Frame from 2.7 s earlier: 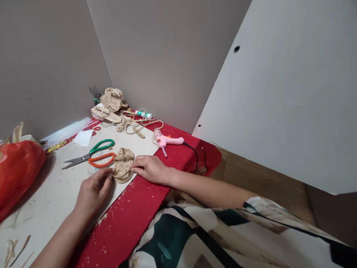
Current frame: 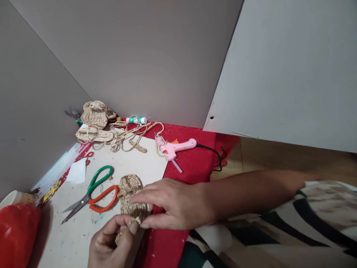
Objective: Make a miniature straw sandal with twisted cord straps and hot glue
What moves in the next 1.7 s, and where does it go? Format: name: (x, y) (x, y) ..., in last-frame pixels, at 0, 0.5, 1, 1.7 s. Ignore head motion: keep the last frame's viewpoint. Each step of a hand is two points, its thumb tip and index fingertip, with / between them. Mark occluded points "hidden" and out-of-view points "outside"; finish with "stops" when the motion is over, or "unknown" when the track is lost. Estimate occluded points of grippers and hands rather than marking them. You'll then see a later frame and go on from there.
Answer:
short twisted straw cord: hidden (126, 219) (130, 220) (131, 212)
right hand: (143, 229)/(130, 208) (129, 222)/(125, 223) (133, 220)/(134, 222) (137, 215)/(124, 209)

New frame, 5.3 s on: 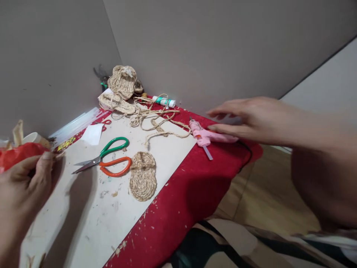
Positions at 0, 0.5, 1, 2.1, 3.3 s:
long braided straw cord: (170, 134) (166, 133) (160, 148) (161, 182) (133, 175)
right hand: (205, 129)/(199, 121) (174, 122)/(173, 124) (167, 147)/(163, 146) (148, 196)/(137, 190) (143, 179)/(113, 167)

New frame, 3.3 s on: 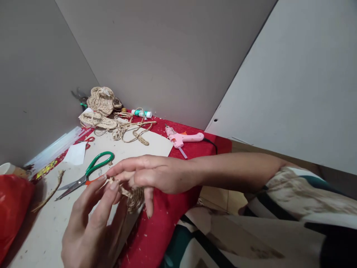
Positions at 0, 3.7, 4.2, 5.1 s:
long braided straw cord: (120, 186) (124, 210) (127, 215) (122, 205)
left hand: (119, 207)/(116, 186) (109, 221)/(121, 200) (111, 239)/(126, 213) (114, 209)/(120, 203)
right hand: (127, 187)/(99, 181) (149, 202)/(142, 201) (149, 200)/(141, 200) (143, 199)/(143, 200)

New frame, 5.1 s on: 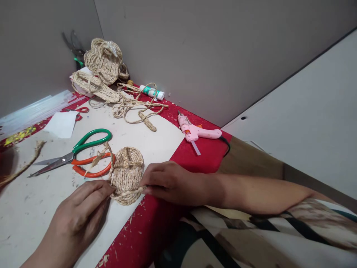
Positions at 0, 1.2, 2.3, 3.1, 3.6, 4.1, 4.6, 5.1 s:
long braided straw cord: (114, 194) (112, 194) (116, 191) (118, 189) (118, 189) (117, 191) (114, 194) (101, 203)
right hand: (143, 192)/(142, 192) (145, 193)/(140, 194) (143, 193)/(148, 193) (147, 195)/(149, 194) (145, 187)/(148, 190) (147, 188)/(149, 192) (147, 189)/(146, 191) (140, 192)/(145, 194)

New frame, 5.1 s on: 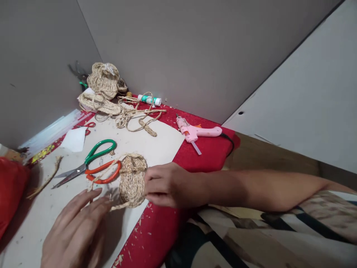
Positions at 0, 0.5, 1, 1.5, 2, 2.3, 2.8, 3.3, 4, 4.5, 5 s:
long braided straw cord: (112, 207) (99, 199) (50, 247) (57, 239) (51, 249) (66, 230) (76, 220) (98, 215) (108, 221) outside (92, 220)
left hand: (96, 221)/(110, 207) outside (108, 241)/(88, 206) (110, 218)/(101, 197) (120, 229)/(96, 198) (83, 217)/(71, 202) (78, 223)/(78, 217) (97, 221)/(93, 214) (111, 227)/(104, 220) (119, 226)/(118, 222) (131, 203)/(147, 190)
right hand: (145, 195)/(151, 197) (152, 206)/(154, 208) (120, 243)/(123, 243) (109, 232)/(106, 226) (113, 255)/(117, 241) outside outside/(148, 244) (107, 234)/(105, 217) (111, 221)/(109, 221) (154, 187)/(148, 190) (173, 178)/(166, 177)

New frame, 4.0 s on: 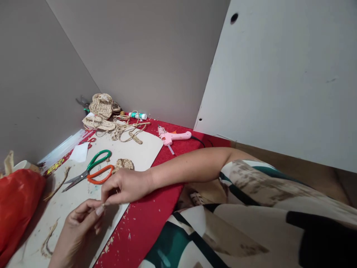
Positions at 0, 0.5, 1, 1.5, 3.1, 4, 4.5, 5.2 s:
long braided straw cord: (104, 205) outside (93, 204) (99, 205) (113, 192) (117, 194) (117, 194) (120, 195)
left hand: (105, 208)/(102, 208) (111, 208)/(111, 207) (123, 197)/(134, 185) (126, 200)/(137, 181) (105, 195)/(109, 189) (110, 194)/(116, 192) (113, 195)/(116, 190) (116, 196)/(119, 194)
right hand: (105, 204)/(104, 205) (133, 178)/(130, 181) (148, 171)/(146, 173) (153, 163)/(149, 164) (139, 187)/(139, 187) (139, 188)/(137, 187) (131, 205)/(140, 190) (133, 190)/(140, 190)

